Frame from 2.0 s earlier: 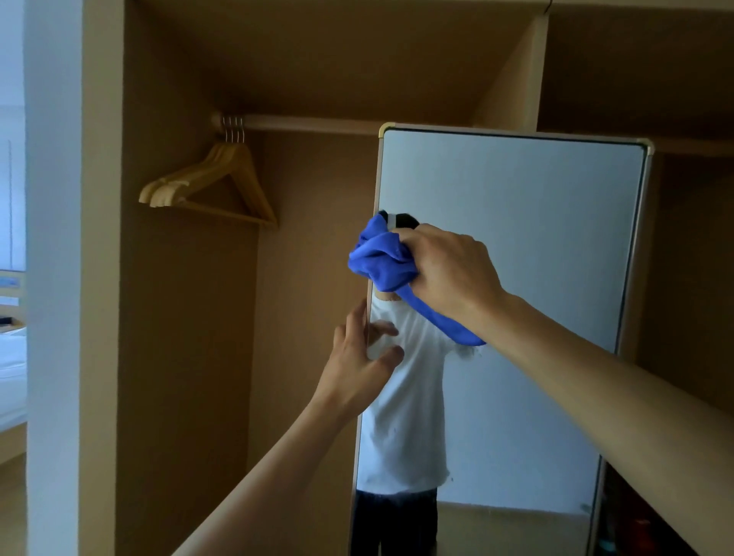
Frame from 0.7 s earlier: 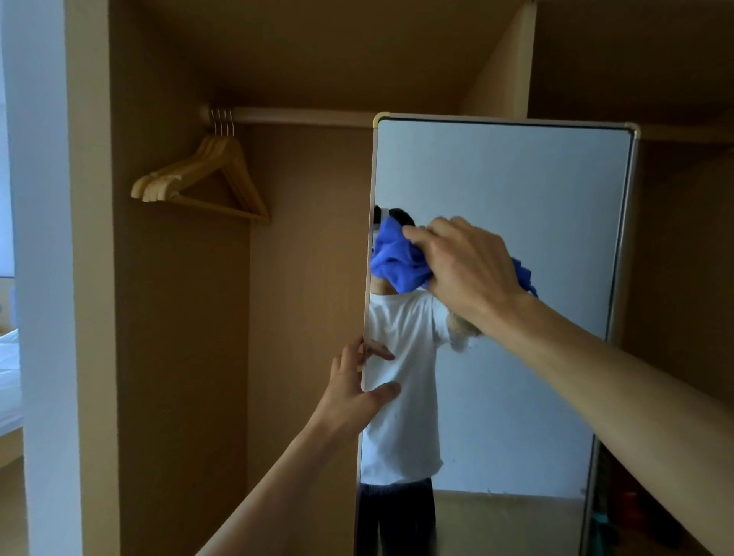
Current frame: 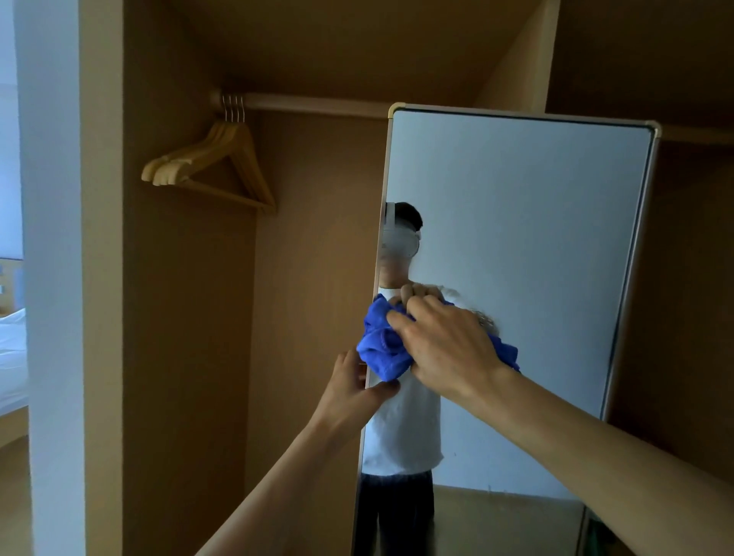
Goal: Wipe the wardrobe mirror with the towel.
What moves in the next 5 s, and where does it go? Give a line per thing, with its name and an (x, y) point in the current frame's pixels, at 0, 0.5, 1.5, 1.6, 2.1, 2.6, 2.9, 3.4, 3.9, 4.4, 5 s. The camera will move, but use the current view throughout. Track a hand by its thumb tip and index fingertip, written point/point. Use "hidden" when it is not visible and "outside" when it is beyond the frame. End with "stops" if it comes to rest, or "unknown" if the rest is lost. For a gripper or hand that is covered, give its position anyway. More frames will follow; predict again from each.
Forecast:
blue towel: (390, 340) (436, 245) (482, 257) (484, 277) (502, 327) (545, 304) (546, 356) (595, 285) (588, 350) (629, 323) (528, 310)
left hand: (399, 381)/(386, 348) (408, 382)/(403, 349) (431, 369)/(370, 330) (431, 369)/(371, 330) (435, 369)/(368, 331) (433, 369)/(365, 333) (432, 371)/(366, 334) (427, 374)/(366, 334) (425, 379)/(368, 336) (421, 380)/(363, 335) (420, 385)/(371, 335)
right hand: (417, 339)/(401, 319) (457, 245)/(448, 230) (498, 256)/(496, 251) (501, 268)/(489, 262) (517, 323)/(498, 304) (559, 303)/(545, 295) (559, 351)/(532, 331) (614, 285)/(609, 289) (600, 359)/(583, 329) (648, 322)/(652, 318) (541, 309)/(541, 303)

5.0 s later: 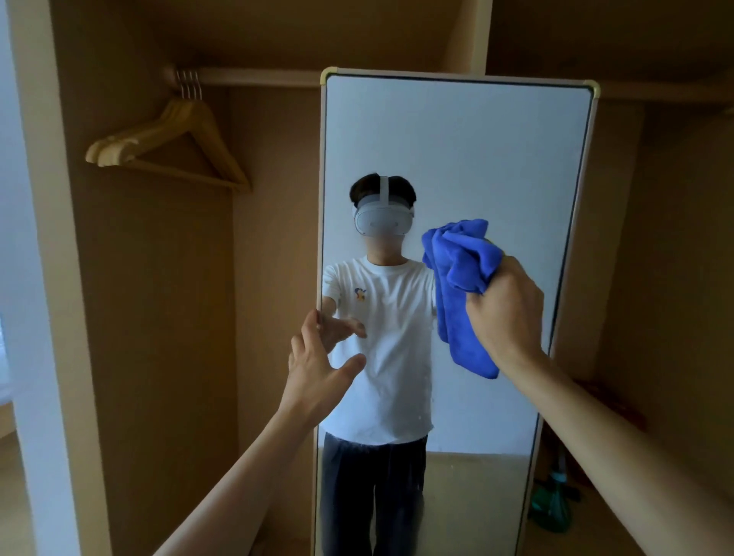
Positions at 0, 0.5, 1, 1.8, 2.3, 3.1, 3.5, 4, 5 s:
blue towel: (462, 279) (362, 278) (329, 296) (333, 380) (354, 325) (388, 371) (417, 323) (431, 377) (487, 373)
left hand: (362, 354)/(319, 308) (342, 375)/(323, 314) (333, 382)/(327, 334) (331, 423)/(325, 376) (333, 432)/(330, 379) (354, 433)/(338, 374) (362, 420)/(311, 374) (367, 420)/(309, 375) (369, 416)/(308, 376)
right hand: (477, 277)/(472, 270) (382, 282)/(379, 256) (346, 313)/(340, 274) (347, 378)/(333, 360) (378, 327)/(356, 297) (400, 372)/(382, 346) (436, 318)/(418, 295) (440, 374)/(419, 353) (505, 373)/(480, 347)

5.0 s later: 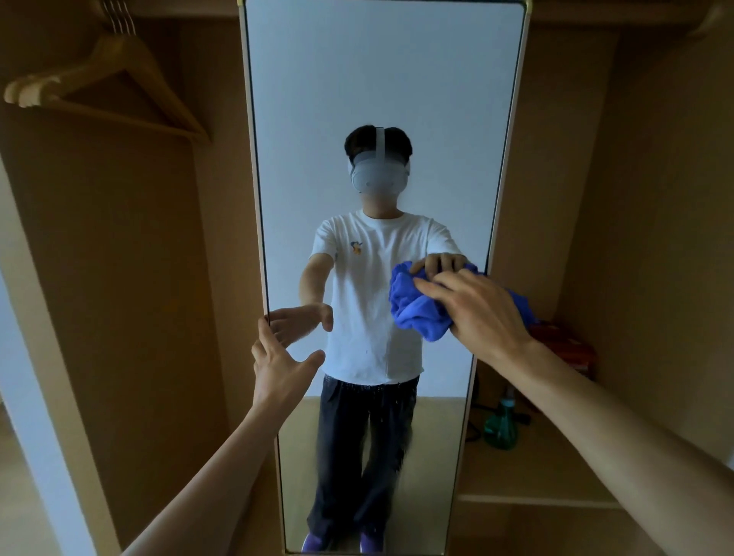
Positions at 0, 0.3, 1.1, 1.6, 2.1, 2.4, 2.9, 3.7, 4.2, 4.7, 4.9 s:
blue towel: (423, 304) (453, 243) (455, 322) (472, 302) (388, 284) (320, 283) (270, 302) (288, 370) (290, 332) (299, 373) (316, 346)
left hand: (320, 349)/(262, 315) (318, 351)/(261, 315) (310, 360)/(261, 316) (305, 357)/(264, 313) (294, 367)/(286, 317) (288, 372)/(289, 329) (282, 372)/(276, 323) (284, 402)/(276, 368) (285, 415)/(277, 366) (291, 412)/(278, 371) (298, 410)/(279, 369)
right hand: (438, 302)/(418, 280) (476, 255)/(456, 223) (462, 335)/(465, 304) (486, 307)/(484, 279) (395, 290)/(397, 265) (325, 296)/(336, 268) (285, 318)/(282, 282) (292, 377)/(284, 347) (307, 338)/(296, 309) (309, 386)/(299, 354) (333, 354)/(320, 325)

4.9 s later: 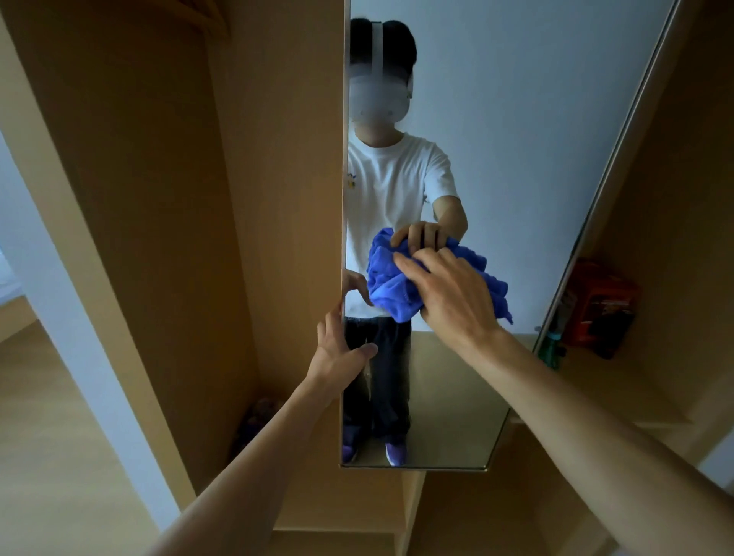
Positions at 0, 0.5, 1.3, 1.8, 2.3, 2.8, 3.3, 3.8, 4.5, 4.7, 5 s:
blue towel: (401, 279) (430, 281) (487, 252) (487, 322) (528, 258) (519, 312) (552, 286) (522, 286) (388, 283) (370, 284) (355, 288)
left hand: (375, 343)/(347, 304) (383, 341)/(340, 300) (391, 337)/(334, 304) (391, 343)/(334, 306) (389, 345)/(335, 306) (387, 347)/(336, 308) (384, 343)/(335, 306) (390, 349)/(338, 307) (380, 352)/(341, 310) (379, 352)/(344, 314) (367, 361)/(351, 327)
right hand: (423, 288)/(403, 257) (446, 288)/(429, 258) (501, 250)/(483, 224) (500, 323)/(478, 304) (548, 265)/(532, 233) (536, 329)/(523, 294) (559, 293)/(559, 276) (519, 284)/(524, 280) (394, 311)/(403, 270) (376, 312)/(386, 270) (356, 308)/(372, 271)

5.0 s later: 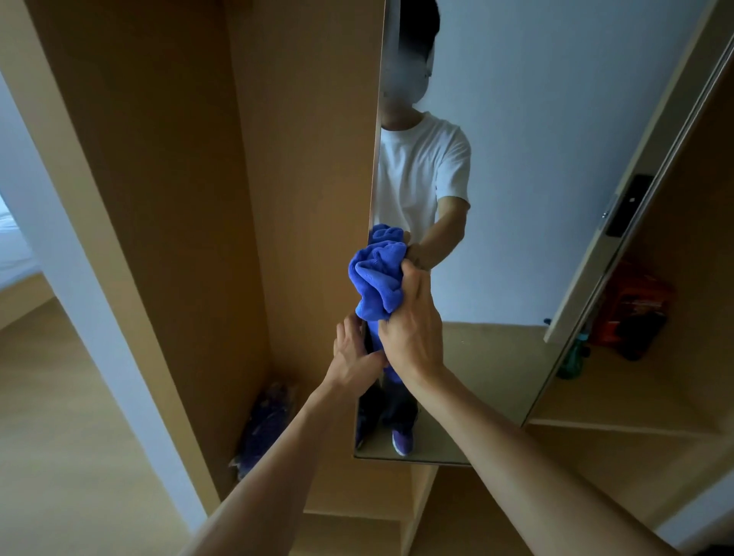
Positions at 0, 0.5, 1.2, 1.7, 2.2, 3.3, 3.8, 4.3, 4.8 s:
blue towel: (380, 281) (393, 282) (391, 291) (390, 316) (377, 358) (395, 355) (446, 323) (429, 358) (484, 348)
left hand: (390, 358)/(372, 321) (386, 358)/(366, 316) (380, 363)/(377, 340) (379, 356)/(374, 332) (378, 366)/(373, 347) (388, 377)/(374, 338) (391, 379)/(384, 358) (400, 381)/(355, 332) (405, 382)/(357, 334)
right hand: (380, 302)/(398, 264) (409, 290)/(395, 260) (402, 292)/(395, 282) (408, 309)/(407, 325) (394, 356)/(387, 360) (401, 355)/(390, 347) (443, 315)/(460, 321) (436, 356)/(424, 352) (479, 352)/(477, 330)

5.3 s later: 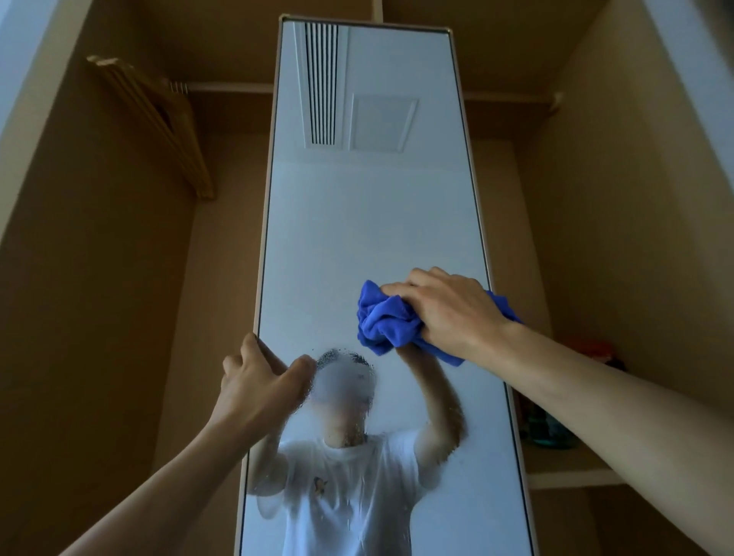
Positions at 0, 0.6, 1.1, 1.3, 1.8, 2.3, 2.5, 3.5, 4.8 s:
blue towel: (393, 320) (444, 292) (473, 294) (482, 271) (463, 276) (364, 277) (323, 280) (268, 331) (279, 401)
left hand: (313, 357)/(264, 344) (320, 358)/(269, 348) (315, 360)/(264, 344) (314, 341)/(267, 335) (311, 346)/(258, 313) (301, 350)/(258, 310) (295, 357)/(264, 316) (280, 416)/(259, 368) (273, 452)/(268, 407)
right hand: (403, 312)/(380, 296) (457, 288)/(444, 283) (482, 265)/(491, 276) (483, 239)/(496, 251) (471, 249)/(477, 254) (375, 250)/(383, 238) (332, 255)/(338, 243) (281, 316)/(259, 297) (293, 391)/(276, 373)

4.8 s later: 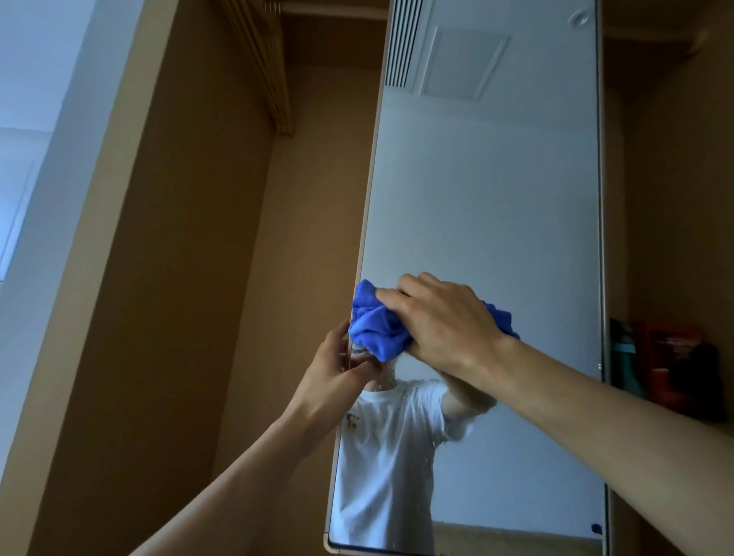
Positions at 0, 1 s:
blue towel: (383, 324) (442, 327)
left hand: (376, 368)/(370, 329) (394, 358)/(346, 318)
right hand: (397, 318)/(382, 298) (452, 320)/(431, 305)

